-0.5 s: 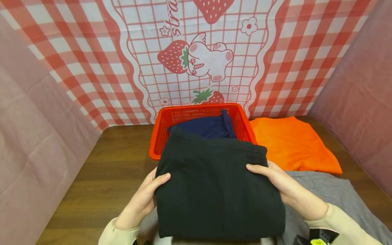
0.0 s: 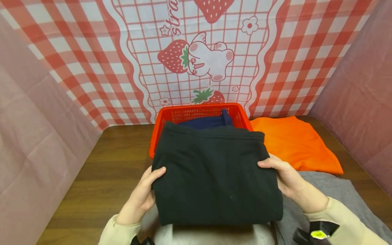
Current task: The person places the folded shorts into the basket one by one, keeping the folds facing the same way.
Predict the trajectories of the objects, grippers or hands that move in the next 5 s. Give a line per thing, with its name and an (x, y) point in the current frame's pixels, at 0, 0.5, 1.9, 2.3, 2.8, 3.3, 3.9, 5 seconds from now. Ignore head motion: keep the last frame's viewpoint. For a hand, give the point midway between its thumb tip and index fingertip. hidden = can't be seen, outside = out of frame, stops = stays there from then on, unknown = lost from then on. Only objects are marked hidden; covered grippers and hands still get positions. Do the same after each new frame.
black folded shorts: (216, 177) (212, 170) (212, 147) (209, 141) (208, 139) (208, 134) (208, 130) (202, 122)
left hand: (172, 165) (171, 162) (170, 142) (168, 144) (171, 138) (173, 130) (171, 128) (168, 113)

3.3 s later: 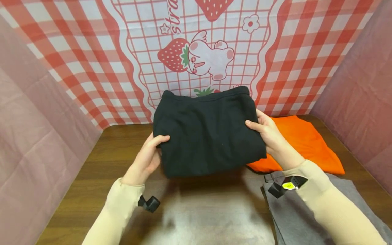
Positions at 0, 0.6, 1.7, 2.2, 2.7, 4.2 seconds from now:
black folded shorts: (208, 133) (208, 129) (202, 121) (202, 125) (203, 128) (202, 129)
left hand: (173, 130) (171, 128) (168, 112) (172, 117) (174, 124) (181, 136)
right hand: (247, 114) (247, 110) (239, 107) (237, 112) (236, 117) (227, 129)

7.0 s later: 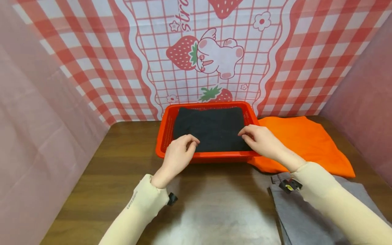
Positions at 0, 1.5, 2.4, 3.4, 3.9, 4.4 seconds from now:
left hand: (201, 143) (251, 208) (266, 208) (278, 214) (283, 217) (283, 223)
right hand: (243, 136) (300, 167) (333, 177) (343, 188) unknown

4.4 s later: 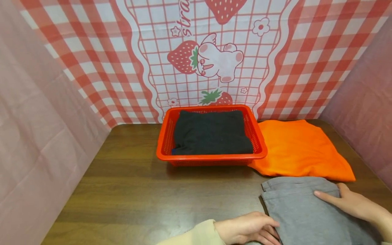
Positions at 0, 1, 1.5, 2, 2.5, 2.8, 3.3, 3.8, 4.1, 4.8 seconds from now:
gray folded shorts: (312, 214) (298, 214) (284, 212) (263, 210) (250, 208) (245, 207) (235, 207) (228, 208) (225, 208) (225, 208)
left hand: (283, 226) (274, 222) (261, 204) (240, 193) (228, 188) (223, 187) (214, 187) (209, 189) (206, 187) (206, 191)
right hand: (329, 187) (308, 181) (298, 182) (282, 181) (272, 182) (269, 184) (262, 191) (251, 195) stops

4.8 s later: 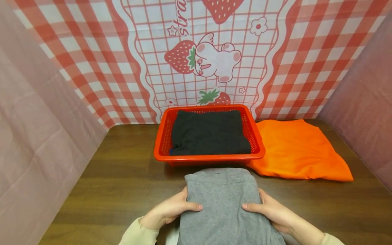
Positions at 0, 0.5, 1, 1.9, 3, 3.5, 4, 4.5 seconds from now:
gray folded shorts: (223, 209) (223, 208) (225, 205) (224, 194) (221, 182) (219, 180) (219, 172) (219, 159)
left hand: (204, 192) (202, 192) (201, 191) (197, 180) (198, 175) (196, 167) (192, 159) (193, 155)
right hand: (249, 194) (252, 195) (250, 202) (251, 181) (247, 174) (245, 171) (251, 160) (252, 153)

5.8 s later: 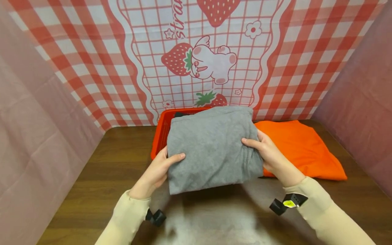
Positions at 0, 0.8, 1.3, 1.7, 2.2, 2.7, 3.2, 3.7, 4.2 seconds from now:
gray folded shorts: (214, 149) (211, 141) (210, 136) (209, 132) (207, 129) (206, 129) (207, 124) (205, 128) (206, 129)
left hand: (188, 149) (188, 144) (186, 135) (185, 126) (184, 122) (183, 123) (184, 121) (184, 128) (180, 131)
right hand: (244, 133) (240, 128) (239, 122) (237, 118) (234, 114) (233, 114) (235, 111) (230, 115) (233, 120)

